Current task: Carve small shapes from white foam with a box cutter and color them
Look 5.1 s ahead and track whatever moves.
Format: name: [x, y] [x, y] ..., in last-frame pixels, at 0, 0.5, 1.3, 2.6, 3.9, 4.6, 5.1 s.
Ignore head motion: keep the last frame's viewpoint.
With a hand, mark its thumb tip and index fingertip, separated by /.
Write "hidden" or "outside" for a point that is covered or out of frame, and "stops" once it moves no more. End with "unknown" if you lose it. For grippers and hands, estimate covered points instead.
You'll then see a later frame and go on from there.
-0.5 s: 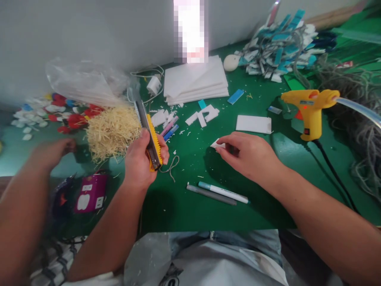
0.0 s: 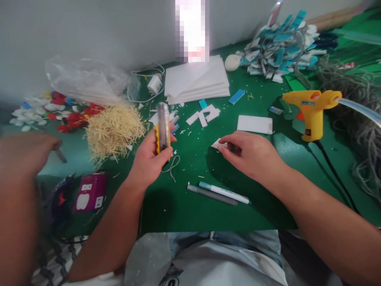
yellow box cutter: [163, 135] [183, 160] stops
white marker with teal end: [225, 193] [225, 193] [225, 193] [225, 193] [225, 193] [227, 193] [236, 199]
left hand: [175, 149]/[173, 135] [165, 140]/[164, 144] [158, 137]/[157, 138] [199, 178]/[194, 179] [163, 139]/[164, 137] [215, 193]/[213, 185] [218, 190]/[219, 187]
right hand: [220, 146]/[218, 147] [222, 147]/[219, 146] [228, 150]/[222, 139] [222, 143]/[236, 154] [227, 145]/[229, 148] [226, 146]/[228, 150] [227, 144]/[226, 144]

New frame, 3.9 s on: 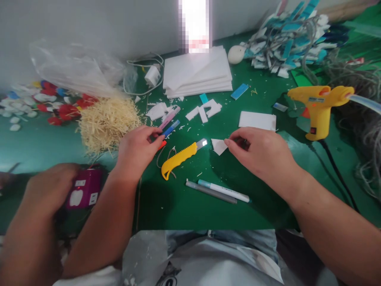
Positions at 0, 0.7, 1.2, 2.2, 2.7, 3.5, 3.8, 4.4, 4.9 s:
yellow box cutter: [182, 157] [182, 157] [182, 157] [182, 157] [182, 157] [182, 157] [178, 141] [172, 144] [172, 144]
white marker with teal end: [225, 191] [228, 192] [237, 198] [212, 161] [213, 169] [235, 118] [234, 141] [229, 149] [252, 136]
left hand: [162, 134]/[163, 132] [215, 191]/[213, 183] [218, 189]/[219, 185] [207, 159]/[201, 177] [208, 169]/[203, 185] [193, 164]/[200, 168] [197, 156]/[198, 153] [207, 153]/[202, 140] [211, 159]/[208, 137]
right hand: [229, 142]/[231, 146] [228, 143]/[230, 147] [229, 141]/[228, 141] [212, 163]/[210, 164] [206, 169]/[222, 173] [239, 133]/[218, 121] [230, 140]/[225, 128] [225, 153]/[215, 143] [230, 131]/[225, 127]

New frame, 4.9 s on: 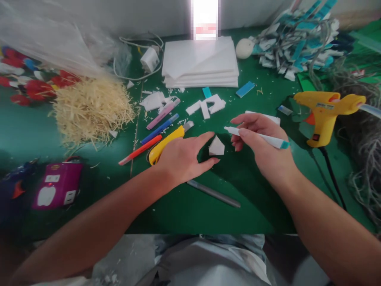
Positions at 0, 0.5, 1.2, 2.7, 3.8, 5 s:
small angular white foam piece: [216, 147] [214, 144] [222, 146] [185, 124] [213, 148] [211, 148]
white marker with teal end: [260, 138] [256, 141] [276, 135] [276, 138] [265, 137] [275, 146]
left hand: [210, 158]/[208, 135] [206, 151]/[205, 135] [222, 155]/[206, 163] [184, 124]/[180, 133] [206, 155]/[213, 136] [207, 156]/[206, 136]
right hand: [236, 131]/[231, 125] [233, 134]/[229, 129] [251, 118]/[248, 120] [249, 122]/[246, 120] [237, 128]/[235, 132] [249, 126]/[240, 123]

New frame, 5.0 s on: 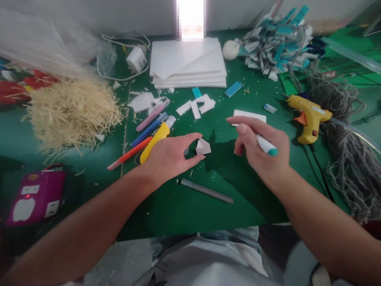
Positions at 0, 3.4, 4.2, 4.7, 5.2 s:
small angular white foam piece: [203, 147] [207, 164] stops
white marker with teal end: [262, 142] [204, 137] [205, 139] [203, 136] [224, 149]
yellow hot glue gun: [310, 116] [341, 111] [313, 111] stops
left hand: [200, 155]/[198, 136] [206, 158]/[199, 161] [206, 158]/[198, 162] [206, 157]/[193, 163] [211, 169]/[205, 171]
right hand: [238, 124]/[229, 122] [307, 117]/[319, 112] [293, 122]/[299, 120] [304, 158]/[319, 136] [229, 148]/[213, 142]

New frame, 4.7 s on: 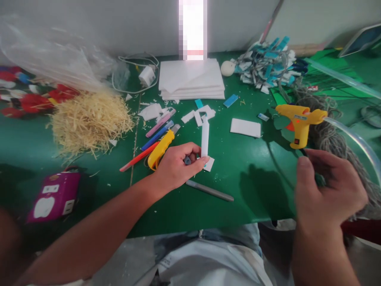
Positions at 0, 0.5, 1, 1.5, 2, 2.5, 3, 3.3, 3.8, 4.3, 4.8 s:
small angular white foam piece: [209, 164] [208, 163] [208, 160] [203, 156] stops
white marker with teal end: [205, 141] [223, 151] [251, 145] [239, 148] [235, 149] [235, 151] [235, 152] [235, 152] stops
left hand: [208, 158]/[197, 164] [213, 168]/[207, 171] [207, 167]/[199, 154] [205, 163]/[197, 146] [200, 163]/[197, 149] stops
right hand: [290, 158]/[299, 139] [227, 151]/[214, 145] [229, 135]/[231, 142] [217, 145]/[221, 148] [215, 145]/[223, 151] [217, 148]/[224, 155] stops

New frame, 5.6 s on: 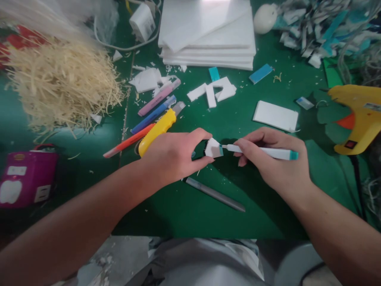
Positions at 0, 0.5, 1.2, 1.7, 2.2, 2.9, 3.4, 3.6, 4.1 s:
right hand: [235, 141]/[241, 154] [238, 145]/[243, 158] [233, 143]/[239, 155] [237, 140]/[243, 149] [235, 142]/[241, 155] [235, 144]/[242, 160] [234, 143]/[241, 160] [234, 139]/[240, 148] [235, 135]/[241, 144]

